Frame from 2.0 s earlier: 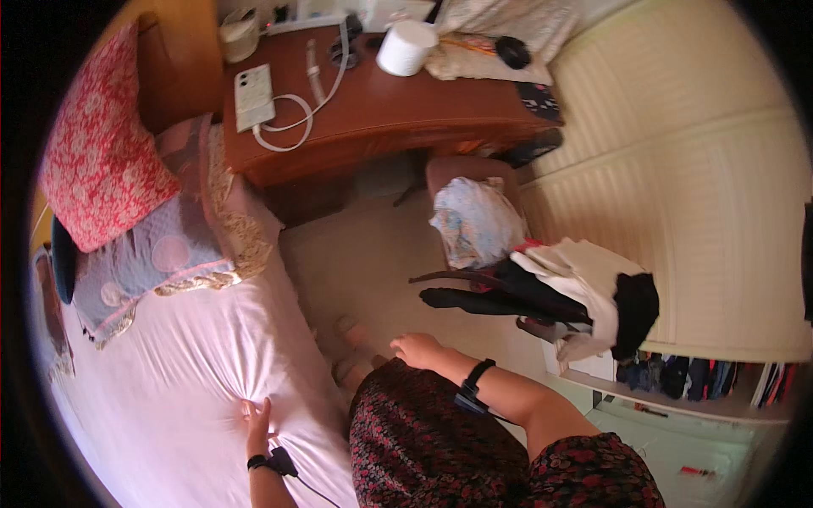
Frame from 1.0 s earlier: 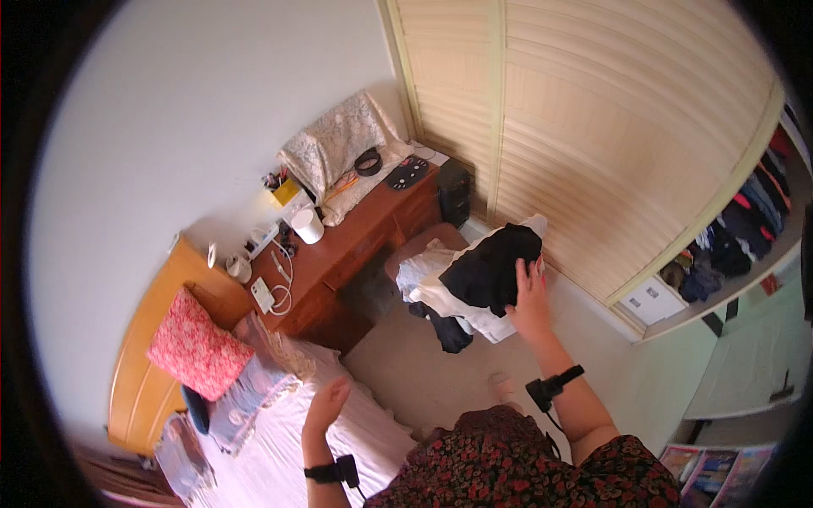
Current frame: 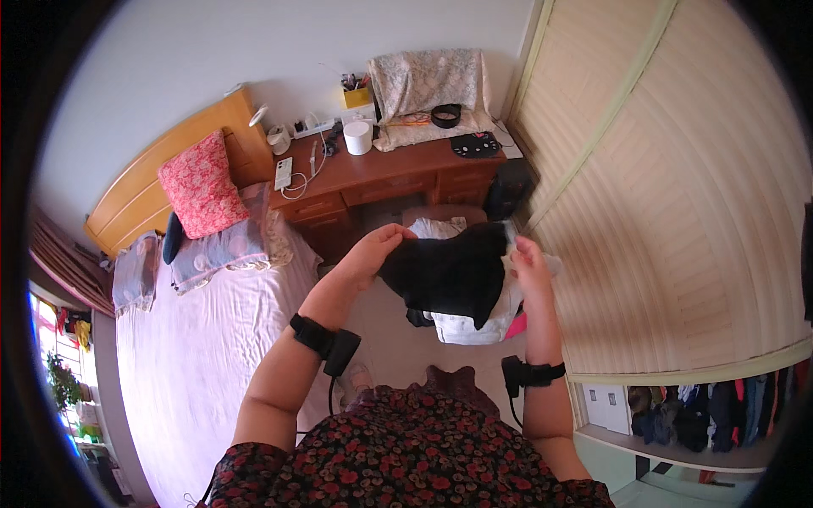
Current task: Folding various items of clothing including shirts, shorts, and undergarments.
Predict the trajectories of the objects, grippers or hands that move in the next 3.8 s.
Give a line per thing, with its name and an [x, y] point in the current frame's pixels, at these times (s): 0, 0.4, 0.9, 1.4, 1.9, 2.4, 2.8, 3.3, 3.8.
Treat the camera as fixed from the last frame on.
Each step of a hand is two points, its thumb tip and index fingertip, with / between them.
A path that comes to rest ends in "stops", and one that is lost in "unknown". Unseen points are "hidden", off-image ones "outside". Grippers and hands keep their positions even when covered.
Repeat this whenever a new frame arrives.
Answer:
black undershorts: [450, 272] [443, 278] [387, 224] [320, 206] [289, 264] [313, 255] [302, 239] [296, 270] [270, 260]
left hand: [403, 236]/[415, 237] [410, 268]/[403, 253] [308, 195]/[322, 183] [226, 192]/[236, 179] [234, 203]/[248, 191] [227, 243]/[237, 231] [231, 241]/[242, 231] [207, 232]/[218, 226] [197, 230]/[205, 221]
right hand: [516, 249]/[515, 238] [476, 262]/[483, 256] [443, 198]/[438, 183] [422, 170]/[401, 163] [346, 229]/[324, 219] [377, 199]/[375, 191] [389, 205]/[376, 194] [366, 234]/[337, 219] [336, 261]/[323, 252]

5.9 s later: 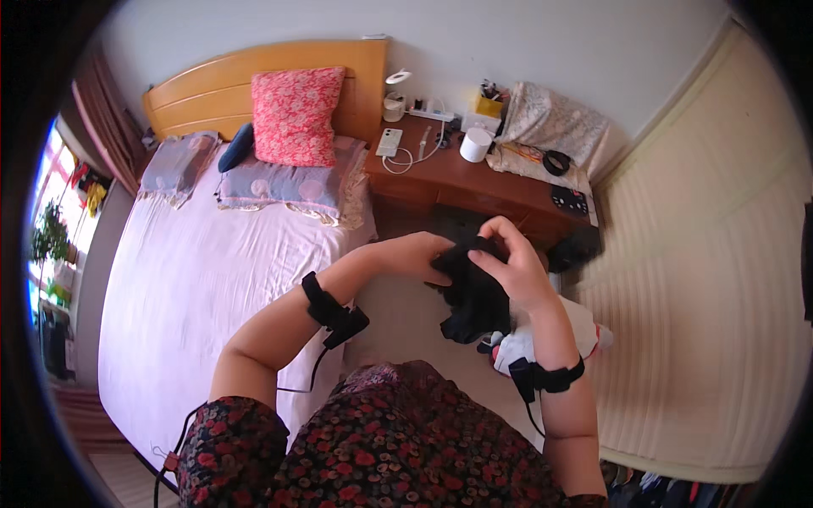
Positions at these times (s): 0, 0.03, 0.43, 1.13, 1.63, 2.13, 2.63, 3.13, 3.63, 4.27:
black undershorts: [471, 282] [470, 285] [378, 277] [300, 233] [303, 257] [309, 250] stops
white denim shorts: [572, 333] [572, 333] [572, 333] [572, 333] [572, 333] [572, 333] [572, 333] [599, 334] [558, 218] [408, 190]
left hand: [445, 288]/[459, 255] [441, 289]/[452, 267] [353, 269]/[352, 259] [273, 264]/[278, 257] [278, 281]/[278, 274] [305, 245]/[309, 249] [425, 270]/[426, 275] [491, 320]/[493, 317] [502, 205]/[505, 156] [422, 167]/[431, 163]
right hand: [470, 258]/[481, 243] [472, 262]/[482, 246] [416, 277]/[411, 260] [324, 257]/[323, 251] [321, 269]/[323, 267] [399, 236]/[396, 235] [568, 377]/[578, 374] [562, 392]/[558, 382] [596, 206]/[586, 192] [437, 208]/[435, 208]

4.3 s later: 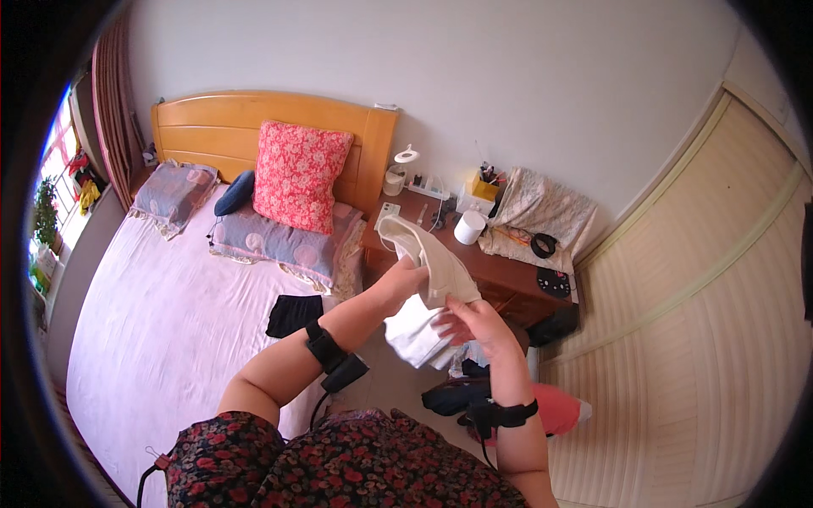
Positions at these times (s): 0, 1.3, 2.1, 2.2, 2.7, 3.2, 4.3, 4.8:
white denim shorts: [427, 292] [429, 327] [377, 316] [364, 324] [363, 322] [372, 330] [373, 323] [391, 340]
left hand: [434, 264]/[440, 258] [372, 289]/[366, 279] [406, 270]/[441, 255] [401, 269]/[435, 253] [344, 269]/[367, 261] [394, 255]/[396, 255] [375, 250]/[378, 247] [420, 286]/[423, 290]
right hand: [447, 306]/[442, 303] [523, 303]/[531, 293] [398, 338]/[412, 283] [384, 339]/[403, 282] [421, 282]/[415, 275] [416, 327]/[422, 314] [454, 304]/[454, 303] [430, 299]/[428, 292]

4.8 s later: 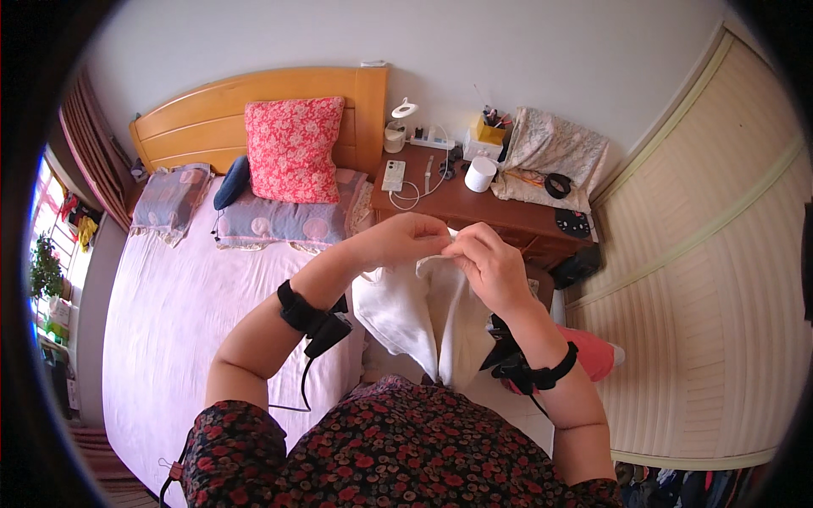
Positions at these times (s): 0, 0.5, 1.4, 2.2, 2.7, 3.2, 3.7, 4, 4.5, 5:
white denim shorts: [420, 307] [414, 309] [417, 324] [388, 314] [370, 301] [357, 293] [355, 287] [352, 289] [342, 287] [368, 282]
left hand: [444, 245]/[447, 249] [443, 263]/[445, 264] [439, 298]/[442, 287] [402, 288]/[401, 289] [387, 267]/[393, 275] [371, 263]/[383, 267] [361, 274]/[369, 263] [356, 272]/[365, 263] [358, 267]/[365, 260] [341, 270]/[347, 253]
right hand: [457, 259]/[454, 252] [447, 273]/[454, 264] [443, 274]/[453, 276] [419, 293]/[417, 282] [387, 275]/[402, 269] [378, 261]/[396, 261] [367, 260]/[382, 259] [371, 253]/[380, 258] [361, 252]/[373, 262] [434, 303]/[454, 294]

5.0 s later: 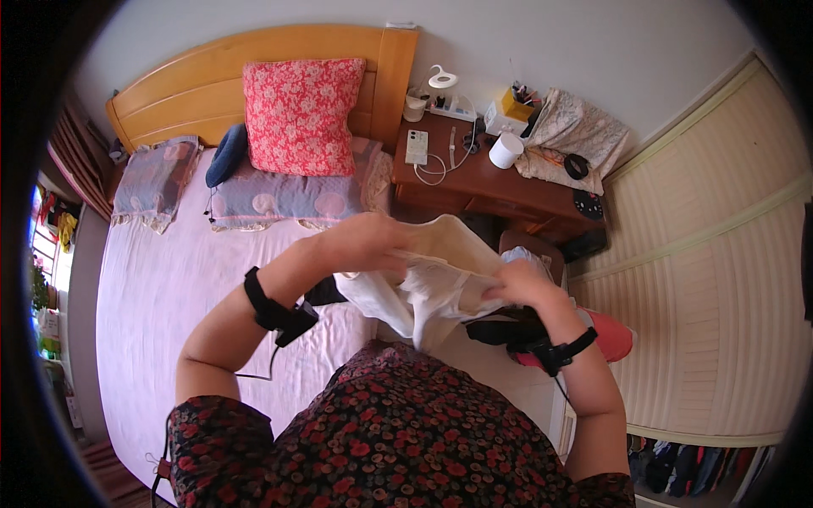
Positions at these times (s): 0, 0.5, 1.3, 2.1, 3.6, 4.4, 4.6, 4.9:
white denim shorts: [423, 279] [456, 211] [458, 214] [444, 241] [402, 217] [425, 229] [429, 230] [440, 250]
left hand: [403, 273]/[407, 251] [357, 163]/[358, 151] [369, 148]/[367, 133] [385, 155]/[380, 163] [418, 191]/[418, 155] [335, 261]/[334, 252] [323, 215]/[349, 229] [361, 236]/[376, 259]
right hand: [488, 296]/[504, 285] [565, 236]/[574, 231] [579, 206]/[591, 205] [547, 188]/[542, 186] [493, 212]/[499, 158] [511, 180]/[510, 155] [521, 189]/[522, 161] [538, 210]/[538, 177]

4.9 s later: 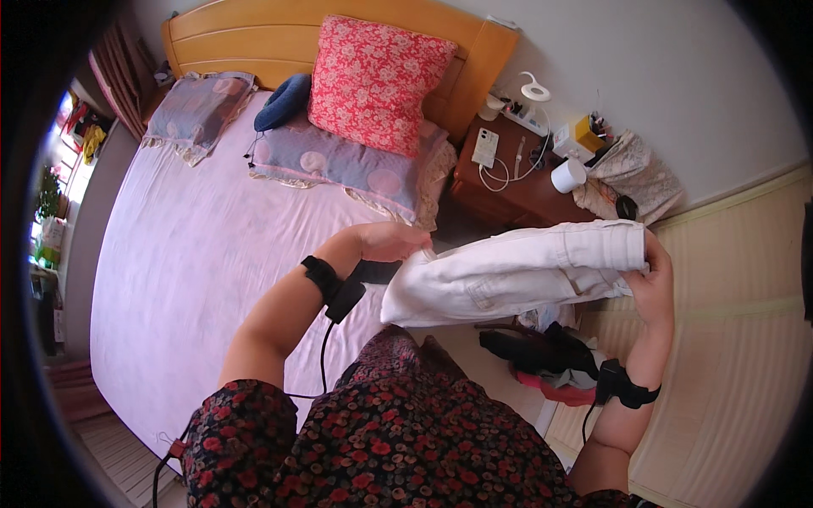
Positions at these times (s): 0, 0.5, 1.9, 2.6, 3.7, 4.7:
white denim shorts: [511, 273] [524, 296] [375, 314] [343, 341] [358, 310] [323, 301]
left hand: [428, 232]/[435, 258] [417, 254]/[417, 241] [332, 286]/[333, 288] [315, 289]/[326, 290] [284, 264]/[292, 280] [251, 304]/[259, 304]
right hand: [616, 267]/[625, 235] [615, 318]/[625, 298] [419, 379]/[425, 376] [328, 398]/[328, 392] [393, 372]/[400, 365] [405, 346]/[403, 330]

